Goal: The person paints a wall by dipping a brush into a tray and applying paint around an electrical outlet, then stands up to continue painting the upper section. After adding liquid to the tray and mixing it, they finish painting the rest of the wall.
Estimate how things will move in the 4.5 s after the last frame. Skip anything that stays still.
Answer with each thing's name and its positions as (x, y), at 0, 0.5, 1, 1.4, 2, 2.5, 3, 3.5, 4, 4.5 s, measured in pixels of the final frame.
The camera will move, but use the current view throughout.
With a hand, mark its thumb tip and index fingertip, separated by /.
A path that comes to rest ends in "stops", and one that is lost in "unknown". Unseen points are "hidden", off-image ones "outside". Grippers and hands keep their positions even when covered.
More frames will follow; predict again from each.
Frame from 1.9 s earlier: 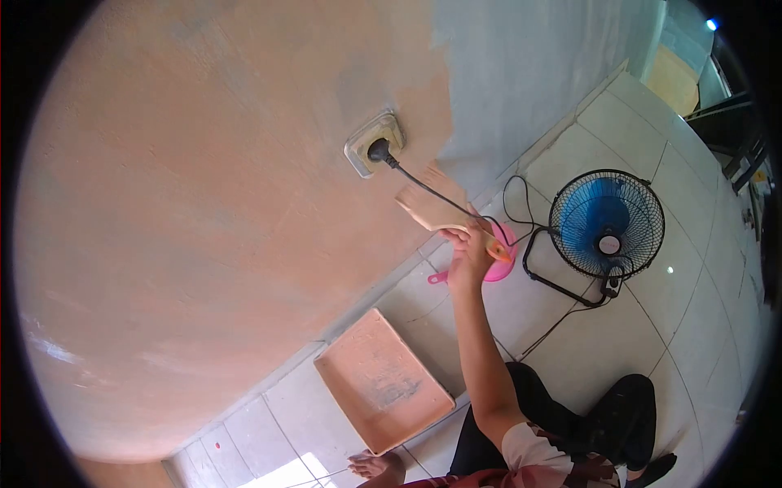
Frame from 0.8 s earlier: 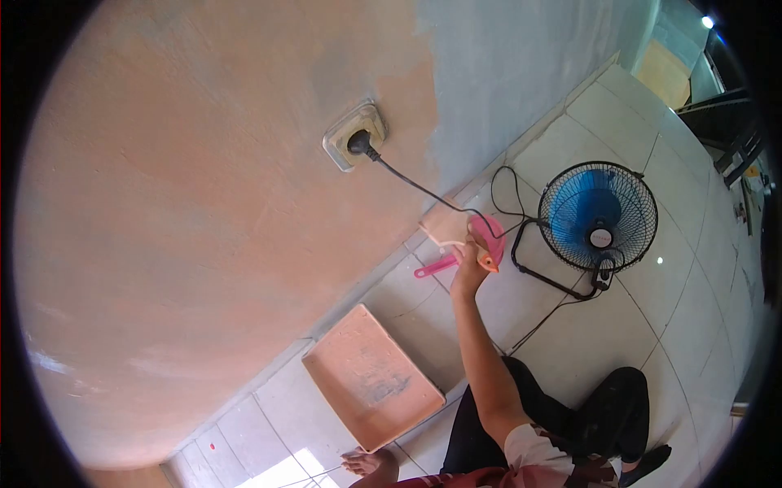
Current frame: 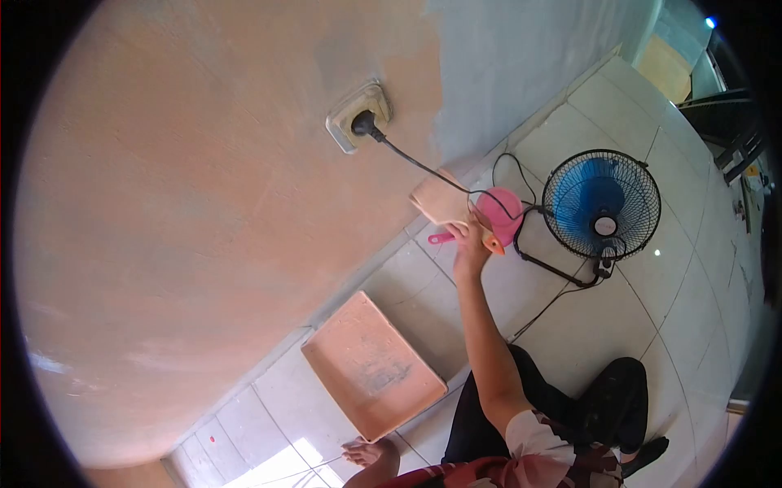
wide paintbrush with orange handle: (452, 210) (450, 208) (445, 213) (470, 193) (447, 213) (443, 221) (459, 220) (450, 208) (439, 211) (443, 198)
right hand: (472, 220)/(474, 209) (466, 213)/(463, 204) (466, 218)/(461, 208) (482, 201)/(481, 193) (462, 211)/(459, 203) (459, 220)/(458, 211) (466, 217)/(464, 209) (464, 199)/(459, 191) (453, 207)/(452, 198) (457, 199)/(459, 190)

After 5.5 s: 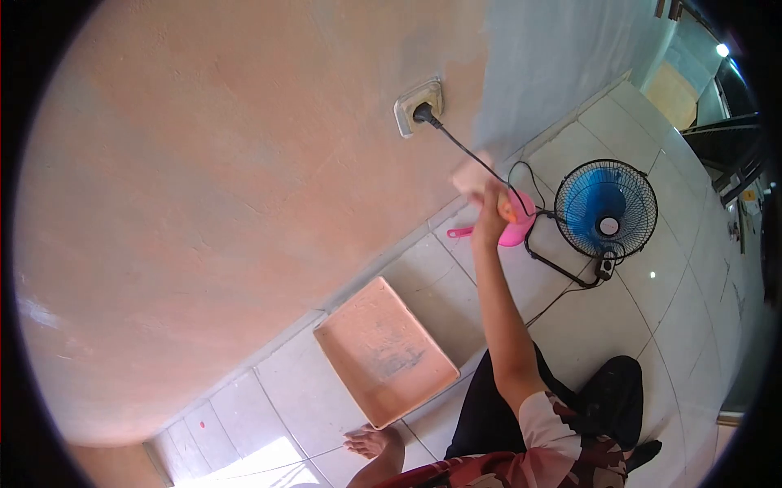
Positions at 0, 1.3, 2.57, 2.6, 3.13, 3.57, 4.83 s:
wide paintbrush with orange handle: (480, 184) (407, 369) (485, 69) (488, 69) (510, 98) (554, 84) (411, 30)
right hand: (490, 184)/(490, 175) (404, 368)/(403, 360) (466, 86)/(474, 55) (467, 84)/(475, 54) (532, 114)/(526, 90) (550, 99)/(552, 80) (443, 53)/(431, 18)

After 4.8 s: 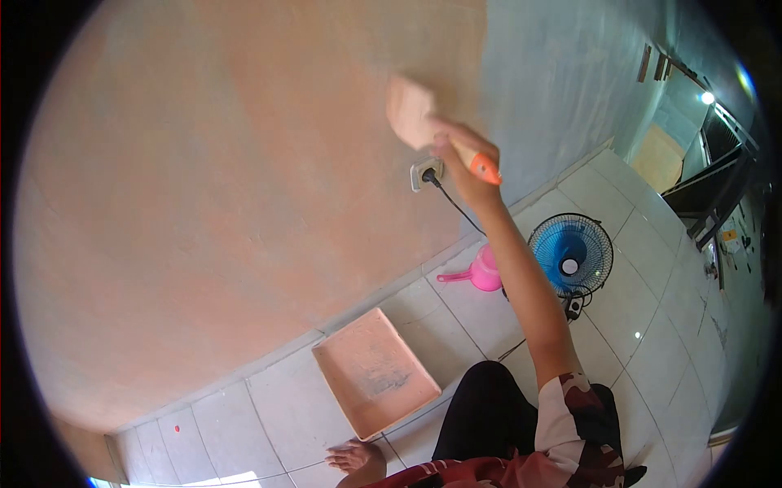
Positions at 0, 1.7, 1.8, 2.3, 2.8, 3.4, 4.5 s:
wide paintbrush with orange handle: (430, 124) hidden hidden hidden hidden (606, 332) (714, 303)
peach rectangular paint tray: (375, 372) (375, 372) (375, 372) (375, 372) (375, 372) (403, 372) (631, 445)

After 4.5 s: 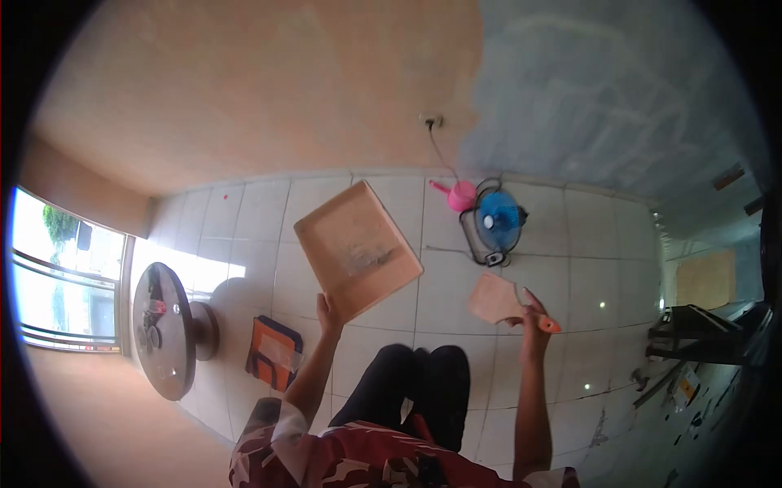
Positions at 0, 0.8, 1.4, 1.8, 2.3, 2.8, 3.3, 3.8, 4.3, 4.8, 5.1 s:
wide paintbrush with orange handle: (507, 304) (700, 273) hidden (718, 384) hidden (672, 148) (630, 110) (526, 43) hidden hidden hidden
peach rectangular paint tray: (358, 250) hidden hidden hidden hidden hidden hidden hidden outside outside outside
left hand: (326, 290)/(331, 299) (519, 356)/(484, 312) (532, 360)/(531, 310) (525, 362)/(514, 313) (496, 304)/(494, 270) (491, 298)/(485, 264) (447, 300)/(450, 271) (366, 242)/(381, 218) (296, 203)/(334, 201) (300, 199)/(335, 198) (307, 202)/(343, 198)
right hand: (524, 305)/(523, 295) (733, 282)/(714, 253) unknown

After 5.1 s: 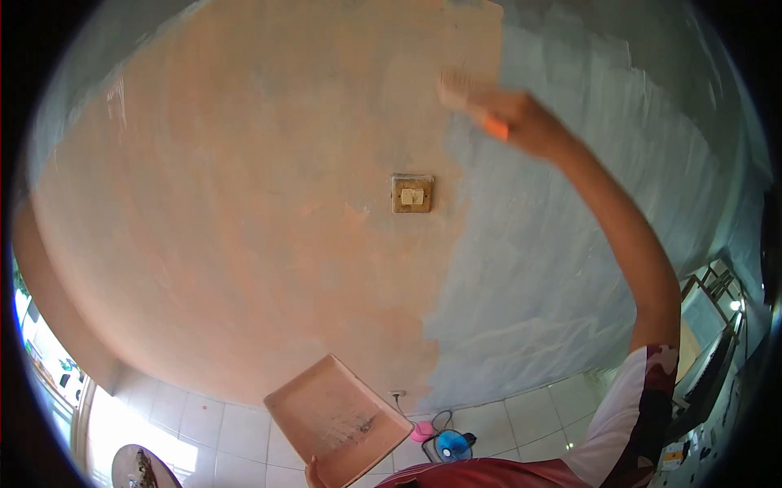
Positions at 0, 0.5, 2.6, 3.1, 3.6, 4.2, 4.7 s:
wide paintbrush with orange handle: (472, 104) (495, 58) hidden (479, 227) (486, 185) (440, 146) (400, 158)
left hand: (309, 458)/(326, 452) (313, 458)/(324, 448) (305, 448)/(316, 438) (305, 447)/(315, 437) (309, 449)/(318, 440) stops
right hand: (483, 126)/(471, 109) (500, 71)/(490, 59) (487, 61)/(482, 49) (497, 237)/(484, 229) (492, 211)/(481, 201) (446, 146)/(441, 138) (398, 163)/(416, 159)

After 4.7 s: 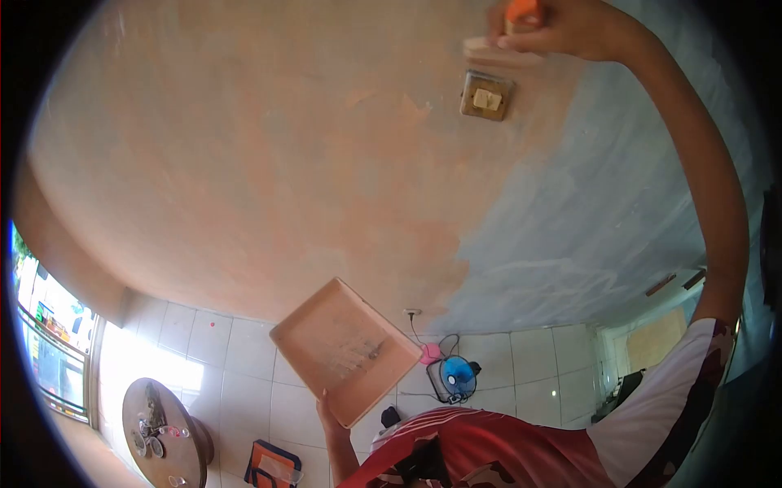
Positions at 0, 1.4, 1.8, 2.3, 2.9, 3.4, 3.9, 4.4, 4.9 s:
wide paintbrush with orange handle: (506, 44) (480, 54) (487, 71) (514, 76) (633, 62) (557, 151) (575, 114) (590, 78) (634, 93)
peach rectangular paint tray: (346, 350) (332, 350) (334, 352) (334, 354) (330, 355) (339, 355) (363, 363) (401, 392) (382, 406)
left hand: (324, 392)/(329, 379) (310, 391)/(318, 378) (311, 392)/(318, 379) (312, 391)/(318, 380) (310, 394)/(316, 382) (319, 395)/(324, 383) (357, 409)/(357, 393) (402, 438)/(395, 423) (387, 456)/(382, 438)
right hand: (505, 50)/(528, 53) (491, 61)/(536, 52) (488, 76)/(528, 68) (525, 85)/(528, 80) (607, 43)/(610, 42) (567, 160)/(561, 152) unknown

